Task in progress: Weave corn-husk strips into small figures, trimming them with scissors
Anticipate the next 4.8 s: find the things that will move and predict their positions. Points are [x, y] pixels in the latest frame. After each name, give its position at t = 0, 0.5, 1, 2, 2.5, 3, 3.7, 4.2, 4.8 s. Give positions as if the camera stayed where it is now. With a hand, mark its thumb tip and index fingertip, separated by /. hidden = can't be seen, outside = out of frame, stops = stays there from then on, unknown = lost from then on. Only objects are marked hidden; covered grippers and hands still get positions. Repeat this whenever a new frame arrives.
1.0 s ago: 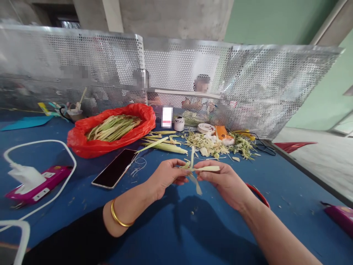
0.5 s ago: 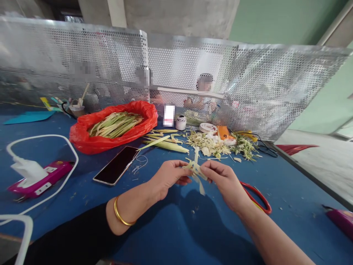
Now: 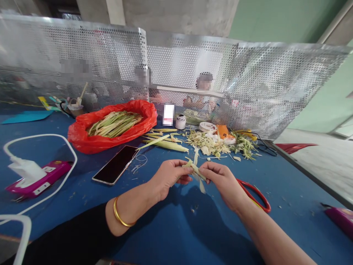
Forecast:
woven corn-husk figure: [194, 169] [195, 169] [196, 170] [200, 187] [200, 184] [195, 173] [197, 176] [191, 161] [190, 162]
left hand: [198, 169]/[192, 167] [198, 169]/[193, 168] [201, 173]/[195, 169] [199, 193]/[200, 199] [205, 178]/[199, 190] [196, 169]/[199, 174] [198, 171]/[200, 181] [198, 170]/[199, 164] [196, 168]/[197, 166]
right hand: [198, 169]/[202, 178] [199, 168]/[203, 178] [199, 166]/[202, 168] [204, 159]/[205, 166] [201, 163]/[200, 170] [203, 161]/[201, 170] [205, 163]/[206, 170] [193, 173]/[192, 179] [187, 176]/[189, 185]

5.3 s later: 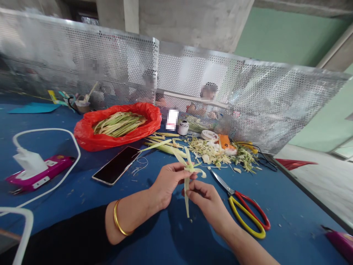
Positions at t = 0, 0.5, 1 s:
right hand: [187, 189]/[187, 199] [199, 177]/[199, 177] [199, 178]/[199, 186]

